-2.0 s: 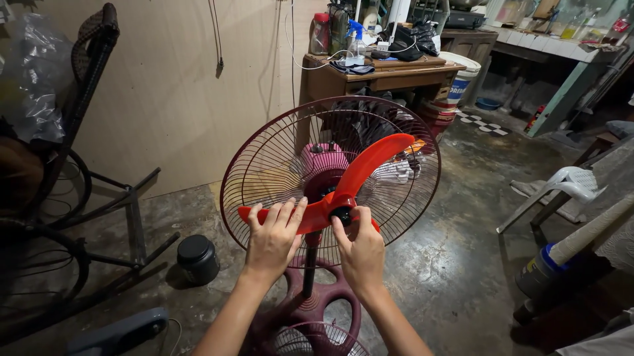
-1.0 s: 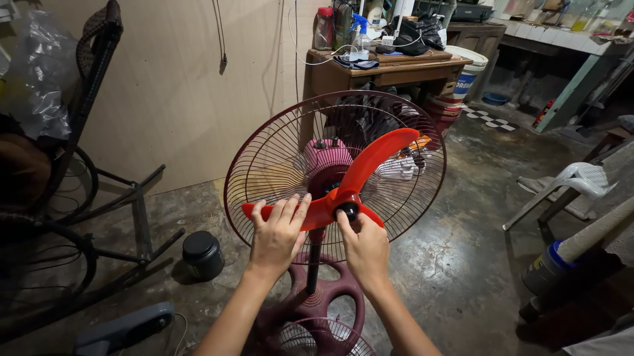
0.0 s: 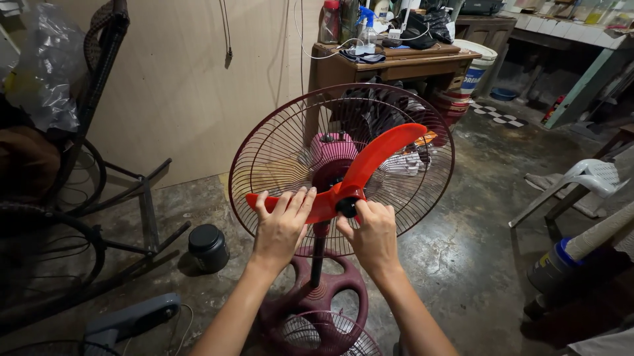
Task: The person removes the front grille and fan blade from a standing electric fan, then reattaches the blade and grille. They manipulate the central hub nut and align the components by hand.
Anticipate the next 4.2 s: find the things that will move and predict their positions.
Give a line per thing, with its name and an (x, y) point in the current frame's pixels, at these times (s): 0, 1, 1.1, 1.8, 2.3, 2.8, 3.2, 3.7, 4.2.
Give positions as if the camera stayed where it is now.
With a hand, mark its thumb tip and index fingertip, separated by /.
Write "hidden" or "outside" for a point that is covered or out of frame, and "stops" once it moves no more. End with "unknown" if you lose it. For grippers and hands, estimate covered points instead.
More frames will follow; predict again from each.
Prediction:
maroon wire front fan grille with red badge: (327, 339) (327, 339) (313, 336) outside outside (359, 321) (342, 330) (332, 315) (360, 266)
black fan hub nut: (348, 206) (363, 209) stops
left hand: (305, 225)/(312, 189) (302, 255)/(302, 234) (286, 270)/(286, 252) (291, 351)/(292, 316) outside (289, 206)/(290, 220) (373, 208)/(353, 219) (370, 226)/(348, 225) (193, 233)/(192, 228)
right hand: (339, 217)/(350, 209) outside outside outside (437, 290)/(430, 331) (547, 265)/(505, 263) (458, 247)/(446, 236) (413, 221)/(409, 223) (489, 177)/(477, 185)

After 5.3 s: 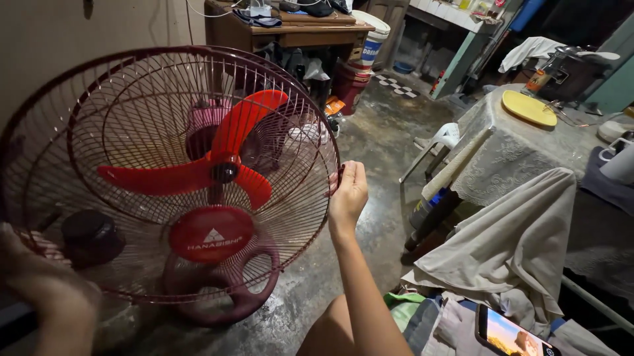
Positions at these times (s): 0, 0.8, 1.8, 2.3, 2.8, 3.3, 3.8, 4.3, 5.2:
maroon wire front fan grille with red badge: (193, 203) (240, 204) (250, 173) (249, 176) (248, 174) (250, 174) (250, 175) (252, 170) (242, 171)
left hand: (10, 235)/(29, 241) (48, 214)/(63, 224) (94, 163)/(110, 171) (97, 186)/(117, 191) (100, 187)/(119, 191) (99, 187)/(117, 190) (102, 189)/(120, 193) (101, 173)/(102, 168) (103, 144)/(84, 148)
right hand: (353, 165)/(340, 174) (357, 175)/(351, 176) (347, 150)/(350, 149) (347, 136)/(348, 135) (344, 131)/(346, 131) (344, 129)/(346, 128) (344, 133)/(345, 133) (342, 137)/(336, 142) (336, 133)/(331, 132)

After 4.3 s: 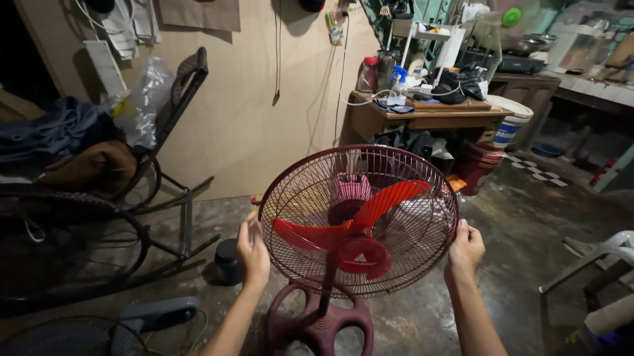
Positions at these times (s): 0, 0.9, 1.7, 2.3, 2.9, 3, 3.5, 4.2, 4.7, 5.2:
maroon wire front fan grille with red badge: (362, 237) (353, 237) (352, 239) (358, 237) (347, 238) (347, 238) (349, 247) (351, 239) (356, 239) (360, 242)
left hand: (257, 221)/(257, 217) (265, 201)/(252, 201) (254, 197)/(277, 209) (252, 204)/(277, 207) (230, 222)/(251, 219) (228, 236)/(248, 236) (358, 189)/(333, 143) (373, 206)/(349, 150) (244, 250)/(243, 249) (289, 281)/(302, 273)
right hand: (464, 221)/(456, 225) (459, 218)/(452, 216) (458, 223)/(454, 221) (465, 218)/(453, 217) (435, 299)/(416, 295) (404, 303)/(382, 293) (386, 281)/(378, 264) (403, 290)/(391, 283) (461, 262)/(450, 260) (457, 201)/(448, 211)

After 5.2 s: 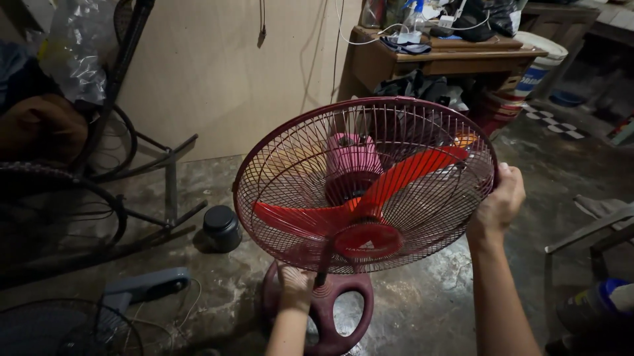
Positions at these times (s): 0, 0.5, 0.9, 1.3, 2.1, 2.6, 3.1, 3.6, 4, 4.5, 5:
left hand: (283, 249)/(298, 239) (286, 258)/(294, 245) (284, 256)/(288, 243) (256, 231)/(279, 231) (202, 201)/(229, 190) (215, 251)/(231, 251) (216, 245)/(234, 244) (165, 233)/(214, 220) (192, 214)/(227, 213) (257, 129)/(258, 154) (247, 146)/(255, 163)
right hand: (507, 164)/(492, 178) (507, 164)/(491, 175) (503, 162)/(495, 167) (503, 167)/(494, 177) (507, 245)/(465, 245) (463, 297)/(434, 311) (462, 292)/(426, 305) (506, 301)/(447, 280) (495, 271)/(459, 264) (510, 141)/(490, 142) (501, 158)/(482, 155)

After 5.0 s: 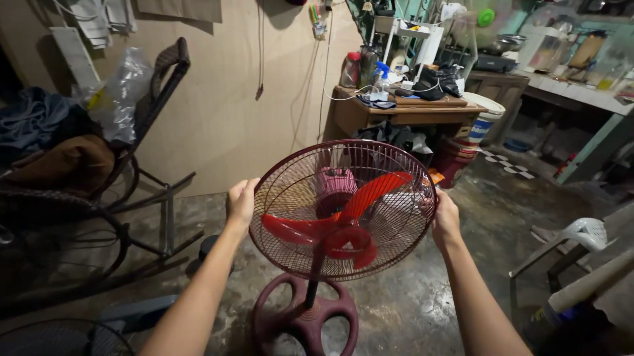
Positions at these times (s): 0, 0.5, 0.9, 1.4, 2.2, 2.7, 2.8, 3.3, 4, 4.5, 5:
maroon wire front fan grille with red badge: (346, 223) (343, 229) (344, 230) (340, 229) (348, 234) (350, 234) (346, 234) (350, 233) (349, 242) (332, 352) outside
left hand: (256, 178)/(260, 192) (257, 177)/(258, 192) (254, 176)/(255, 193) (220, 197)/(234, 211) (261, 250)/(286, 250) (227, 224)/(253, 230) (211, 200)/(232, 202) (370, 185)/(358, 141) (376, 195)/(361, 138) (210, 280)/(212, 261) outside
right hand: (440, 192)/(428, 190) (441, 204)/(431, 205) (441, 209)/(430, 208) (441, 259)/(414, 260) (394, 259)/(372, 247) (394, 260)/(374, 247) (390, 262)/(372, 250) (368, 285)/(346, 279) (373, 295)/(343, 297) outside outside

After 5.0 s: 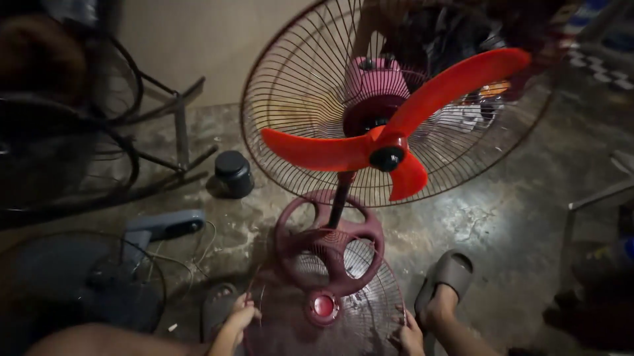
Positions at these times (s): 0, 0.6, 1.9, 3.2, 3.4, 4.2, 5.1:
left hand: (258, 302)/(249, 287) (274, 320)/(269, 301) (317, 172)/(324, 146) (330, 153)/(347, 121) (334, 155)/(348, 122) stops
right hand: (399, 317)/(398, 297) (388, 325)/(389, 311) (407, 163)/(402, 158) (378, 146)/(385, 166) (378, 147)/(393, 165) (401, 146)/(386, 175) (384, 160)/(407, 159)

